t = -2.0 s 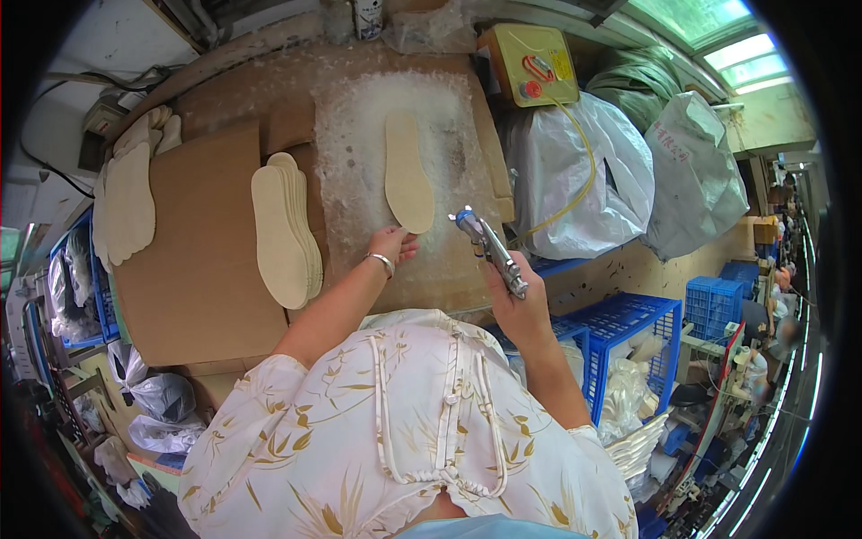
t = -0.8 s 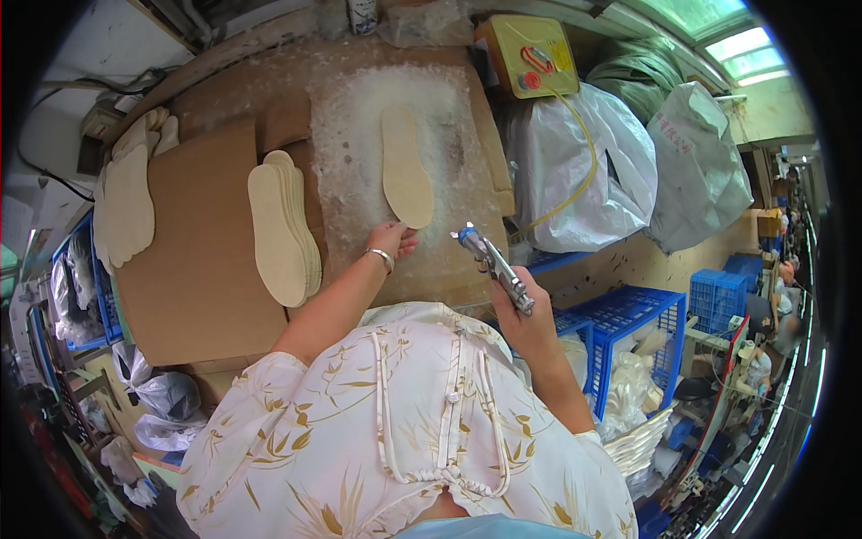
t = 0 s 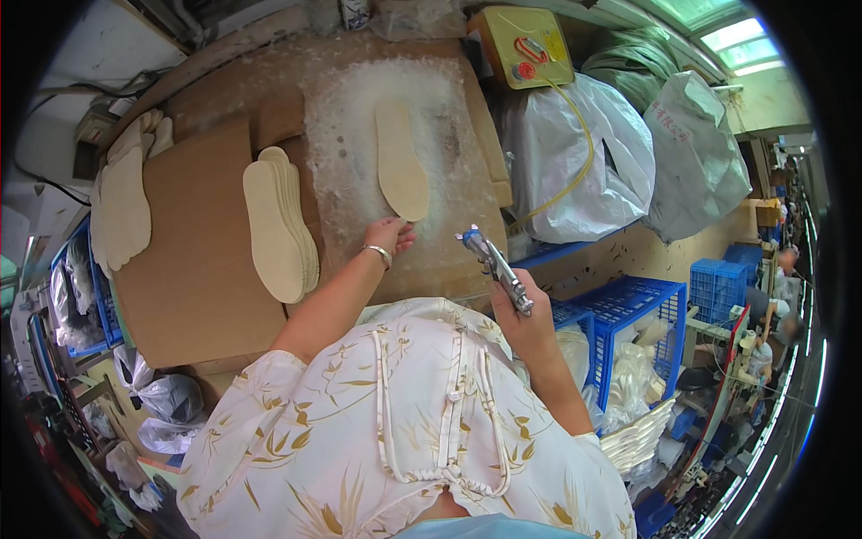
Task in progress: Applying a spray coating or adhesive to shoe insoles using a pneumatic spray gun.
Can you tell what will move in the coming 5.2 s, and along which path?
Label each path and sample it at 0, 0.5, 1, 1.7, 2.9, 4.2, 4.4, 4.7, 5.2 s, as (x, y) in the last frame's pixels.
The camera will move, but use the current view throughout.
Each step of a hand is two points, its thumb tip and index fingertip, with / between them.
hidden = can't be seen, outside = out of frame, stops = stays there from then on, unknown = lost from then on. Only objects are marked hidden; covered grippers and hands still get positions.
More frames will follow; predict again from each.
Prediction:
metal spray gun with blue nozzle: (496, 267) (488, 285) (496, 283) (507, 294) (517, 257) (445, 238) (449, 242) (455, 248) (464, 250)
cream shoe insole: (400, 163) (400, 161) (400, 161) (400, 161) (401, 158) (136, 200) stops
left hand: (403, 219)/(406, 222) (401, 230)/(405, 222) (400, 234)/(405, 222) (400, 233)/(404, 222) (403, 204)/(404, 202) (151, 244)/(152, 240) (145, 246)/(147, 245) (165, 226)/(161, 230) (286, 260)/(255, 242)
right hand: (490, 292)/(499, 283) (489, 306)/(497, 298) (493, 309)/(500, 300) (504, 315)/(509, 308) (511, 282)/(510, 272) (444, 257)/(447, 257) (446, 259)/(450, 260) (452, 267)/(457, 268) (460, 270)/(463, 261)

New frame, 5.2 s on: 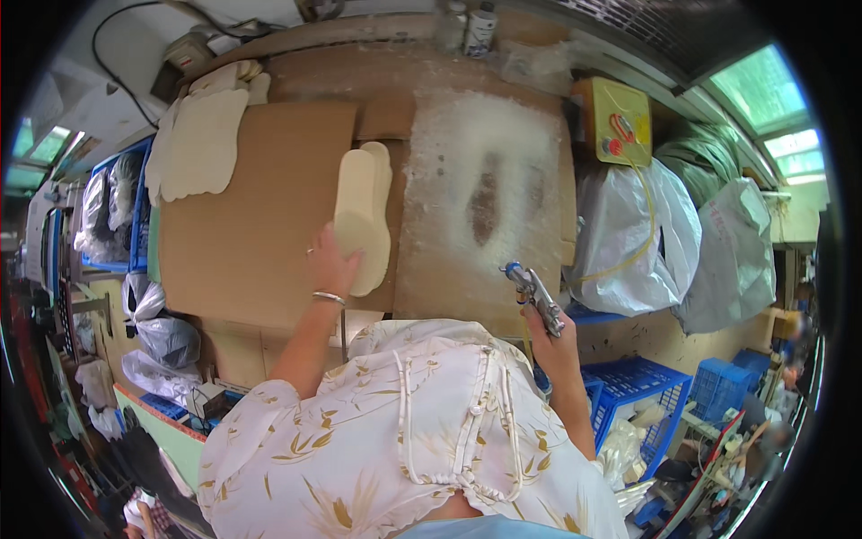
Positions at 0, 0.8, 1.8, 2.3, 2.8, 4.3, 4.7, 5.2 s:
metal spray gun with blue nozzle: (536, 295) (569, 310) (566, 276) (572, 278) (565, 288) (567, 292) (571, 295) (556, 313)
cream shoe insole: (356, 222) (484, 202) stops
left hand: (356, 253)/(331, 225) (470, 215)/(465, 212) (467, 251)/(468, 254) stops
right hand: (529, 311)/(532, 304) (564, 325)/(564, 320) (559, 292)/(564, 288) (563, 295)/(567, 292) (558, 306)/(563, 300) (560, 310)/(565, 305) (563, 313)/(569, 310) (555, 330)/(559, 325)

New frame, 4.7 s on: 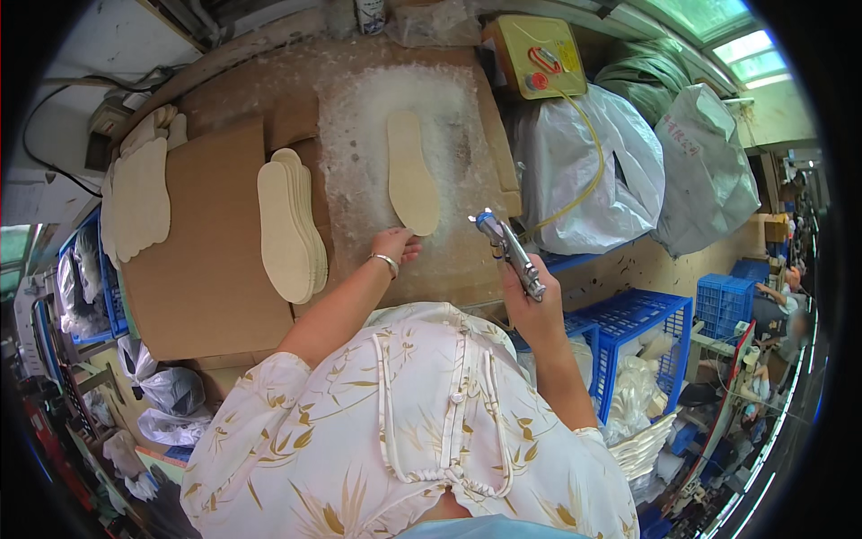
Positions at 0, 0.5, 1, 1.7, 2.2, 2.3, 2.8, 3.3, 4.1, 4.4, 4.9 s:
metal spray gun with blue nozzle: (509, 249) (497, 273) (498, 273) (493, 281) (504, 282) (492, 289) (496, 289) (499, 288) (507, 278) (496, 276) (525, 252)
right hand: (504, 272)/(511, 267) (499, 292)/(505, 285) (495, 297)/(502, 288) (489, 305)/(496, 298) (499, 301)/(508, 296) (489, 309)/(498, 302) (493, 310)/(502, 303) (496, 308)/(504, 302) (503, 297)/(510, 294) (493, 298)/(500, 291) (517, 273)/(519, 258)

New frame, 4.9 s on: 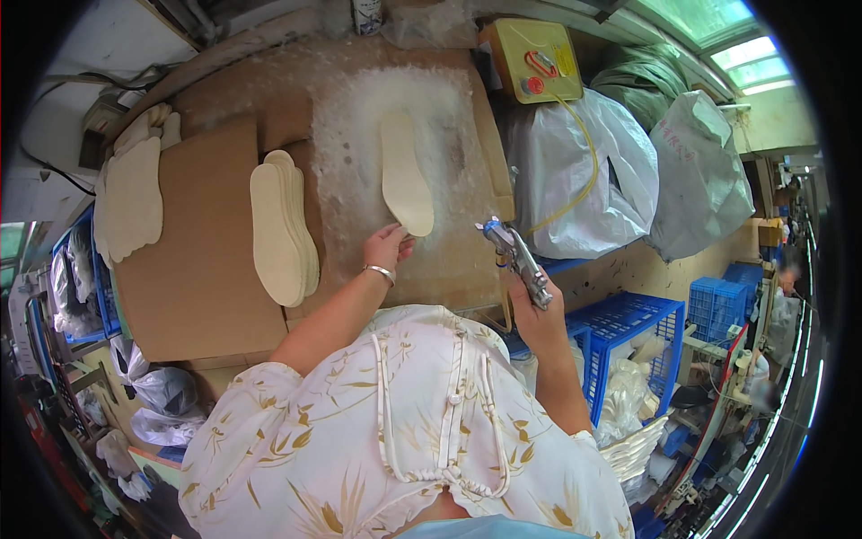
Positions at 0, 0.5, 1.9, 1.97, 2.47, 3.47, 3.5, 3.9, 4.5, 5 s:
metal spray gun with blue nozzle: (517, 259) (490, 244) (452, 261) (454, 261) (480, 263) (479, 221) (482, 219) (488, 214) (487, 223) (479, 234)
cream shoe insole: (404, 175) (248, 133) (151, 190) stops
cream shoe insole: (273, 236) (273, 236) (271, 235) (275, 235) (352, 178) (394, 174) stops
left hand: (403, 227)/(404, 225) (232, 195)/(235, 186) (275, 255)/(254, 243) (283, 259)/(266, 249) (339, 189)/(334, 178) (394, 225)/(398, 228) stops
right hand: (509, 280)/(512, 264) (487, 264)/(484, 264) (451, 277)/(456, 276) (453, 277)/(458, 276) (480, 280)/(483, 276) (474, 243)/(482, 237) (474, 243)/(483, 237) (477, 234)/(485, 231) (480, 245)/(489, 241) (475, 256)/(483, 248)

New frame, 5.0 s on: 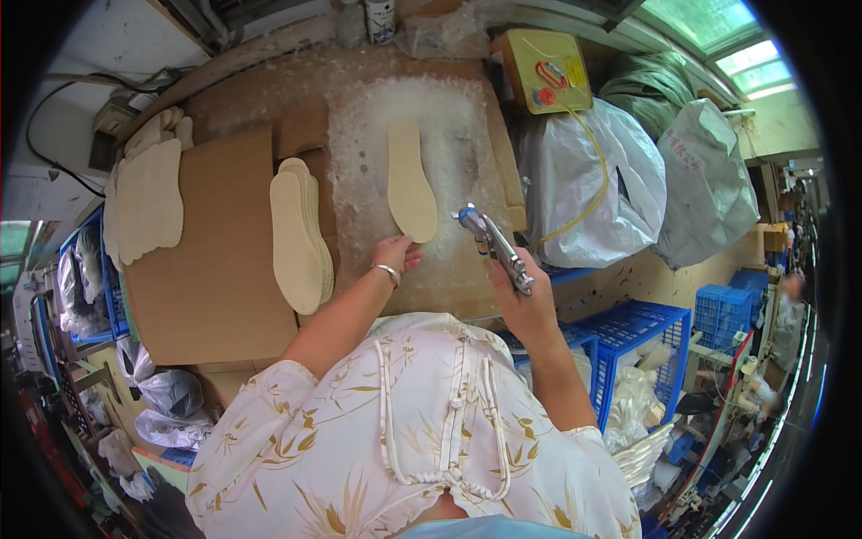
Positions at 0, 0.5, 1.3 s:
metal spray gun with blue nozzle: (494, 245) (507, 244) (504, 267)
right hand: (491, 266)/(499, 258) (499, 264)/(506, 259) (506, 282)/(509, 282)

